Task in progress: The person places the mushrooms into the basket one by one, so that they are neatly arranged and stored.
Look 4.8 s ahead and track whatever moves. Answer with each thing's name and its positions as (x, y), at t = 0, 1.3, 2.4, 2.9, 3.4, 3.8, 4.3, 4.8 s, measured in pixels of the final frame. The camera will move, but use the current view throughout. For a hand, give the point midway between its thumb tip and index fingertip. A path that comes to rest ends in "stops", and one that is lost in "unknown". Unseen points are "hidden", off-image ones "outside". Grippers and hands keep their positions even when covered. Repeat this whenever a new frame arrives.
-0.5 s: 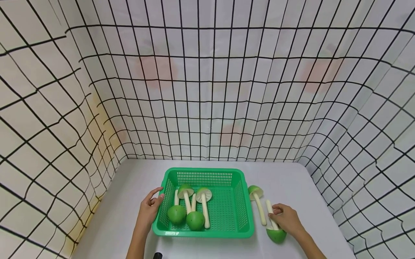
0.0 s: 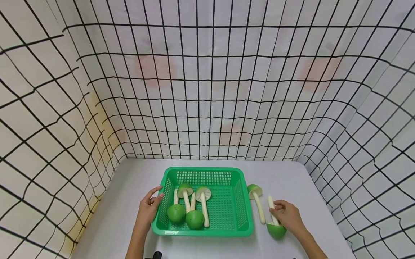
green-capped mushroom with white stem: (274, 222) (269, 204) (255, 199) (246, 197) (237, 198) (228, 203) (220, 207) (219, 210)
right hand: (274, 206) (270, 188) (256, 183) (247, 181) (239, 184) (229, 187) (221, 192) (218, 196)

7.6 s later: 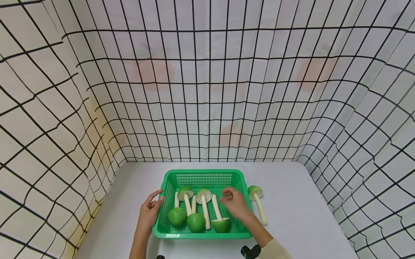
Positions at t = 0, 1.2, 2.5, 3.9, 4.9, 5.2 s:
green-capped mushroom with white stem: (258, 201) (258, 201) (258, 201) (261, 199) (253, 182) (245, 183)
right hand: (223, 195) (250, 190) (264, 199) (265, 204) (255, 187) (248, 188)

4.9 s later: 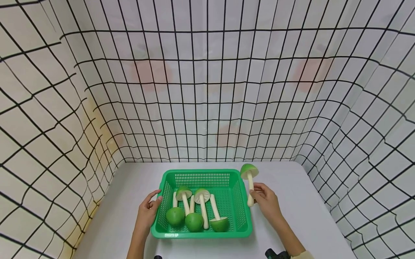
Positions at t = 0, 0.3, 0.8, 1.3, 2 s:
green-capped mushroom with white stem: (250, 181) (243, 182) (230, 186) (223, 190) (223, 199)
right hand: (253, 186) (246, 187) (233, 190) (226, 195) (224, 201)

